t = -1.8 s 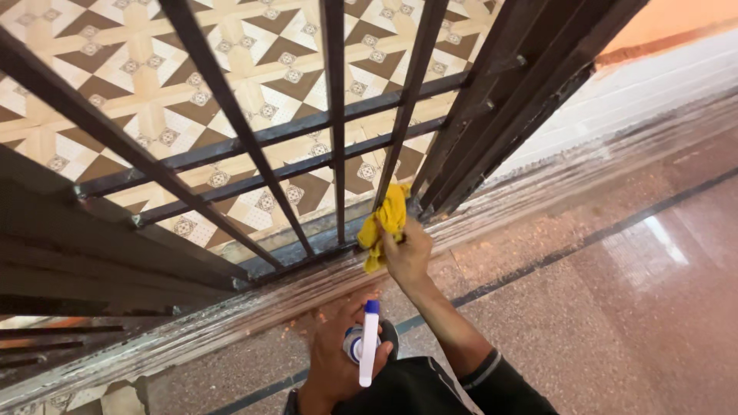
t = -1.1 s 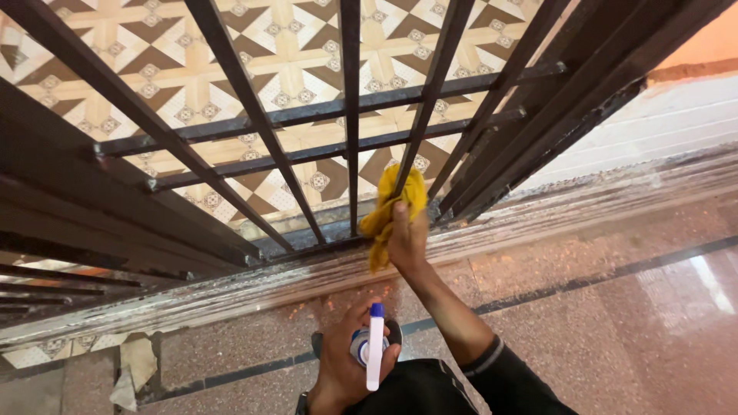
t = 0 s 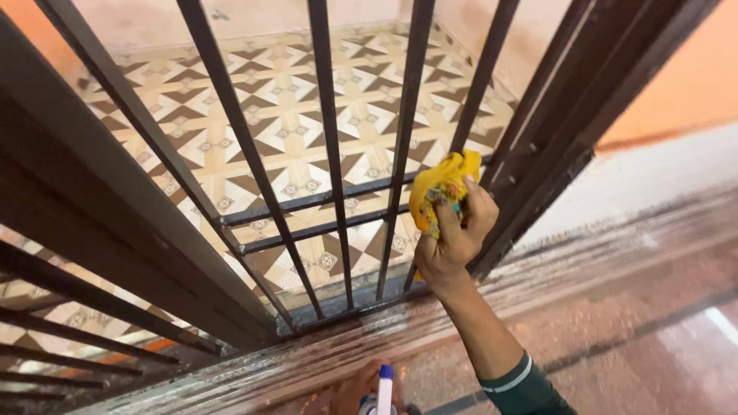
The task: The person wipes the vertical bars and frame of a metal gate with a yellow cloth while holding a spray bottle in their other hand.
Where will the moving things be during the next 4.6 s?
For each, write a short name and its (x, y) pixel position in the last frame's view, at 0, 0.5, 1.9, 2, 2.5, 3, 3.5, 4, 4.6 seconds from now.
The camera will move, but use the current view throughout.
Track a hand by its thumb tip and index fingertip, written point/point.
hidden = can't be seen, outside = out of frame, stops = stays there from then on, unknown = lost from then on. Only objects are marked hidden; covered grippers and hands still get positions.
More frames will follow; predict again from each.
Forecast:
yellow cloth: (441, 190) (354, 210) (340, 168) (330, 196) (328, 201) (285, 195) (293, 137) (274, 133) (246, 166)
spray bottle with blue nozzle: (382, 398) (326, 412) outside outside outside outside outside stops
left hand: (405, 399)/(394, 349) outside/(339, 366) outside/(327, 375) outside/(325, 372) outside/(321, 370) outside/(318, 373) stops
right hand: (431, 206)/(441, 191) (351, 221)/(355, 193) (334, 183)/(333, 159) (335, 206)/(333, 180) (327, 213)/(330, 185) (282, 209)/(286, 189) (267, 145)/(293, 128) (261, 132)/(280, 111) (246, 170)/(233, 142)

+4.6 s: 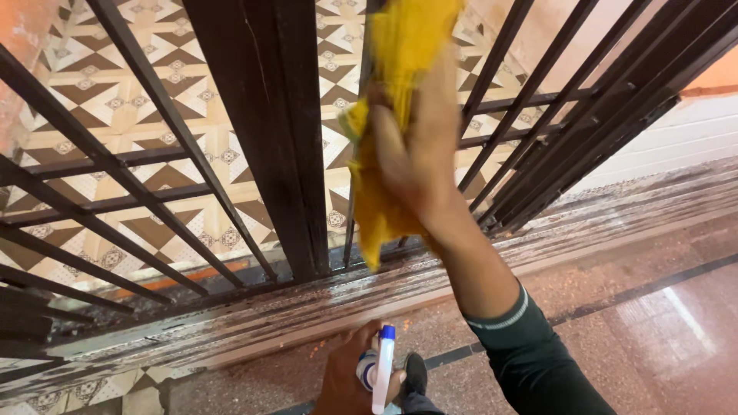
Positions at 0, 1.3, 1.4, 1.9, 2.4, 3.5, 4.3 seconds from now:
yellow cloth: (398, 92) (344, 231) (341, 242) (352, 263) (343, 277) (446, 244) (434, 250)
spray bottle with blue nozzle: (377, 368) (347, 379) (347, 380) (340, 366) (348, 361) (359, 351) (368, 353)
left hand: (397, 377)/(379, 323) (373, 375)/(345, 329) (372, 377)/(346, 329) (364, 362)/(338, 316) (374, 361)/(350, 313) (385, 350)/(364, 299) (395, 348)/(359, 306)
right hand: (391, 98)/(397, 62) (349, 229)/(352, 213) (345, 244)/(351, 231) (359, 260)/(360, 246) (344, 265)/(343, 259) (443, 252)/(462, 228) (430, 258)/(448, 230)

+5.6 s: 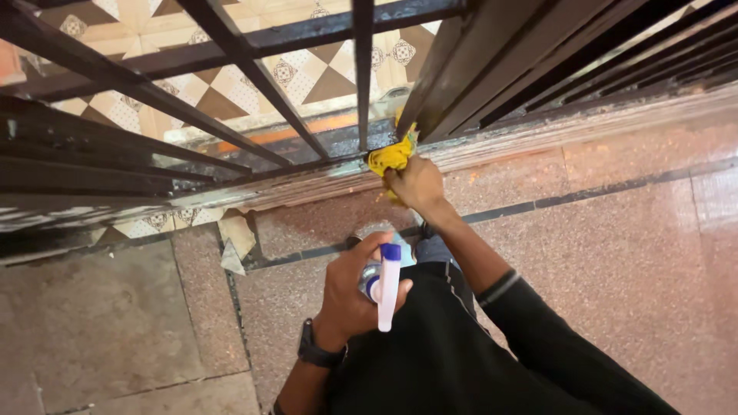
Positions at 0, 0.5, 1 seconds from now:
yellow cloth: (391, 158) (389, 174) (382, 175)
spray bottle with blue nozzle: (383, 284) (369, 289) (372, 289)
left hand: (408, 285)/(386, 234) (393, 290)/(376, 237) (398, 294)/(381, 239)
right hand: (386, 171)/(400, 168) (389, 175)/(393, 137) (385, 166)/(382, 138)

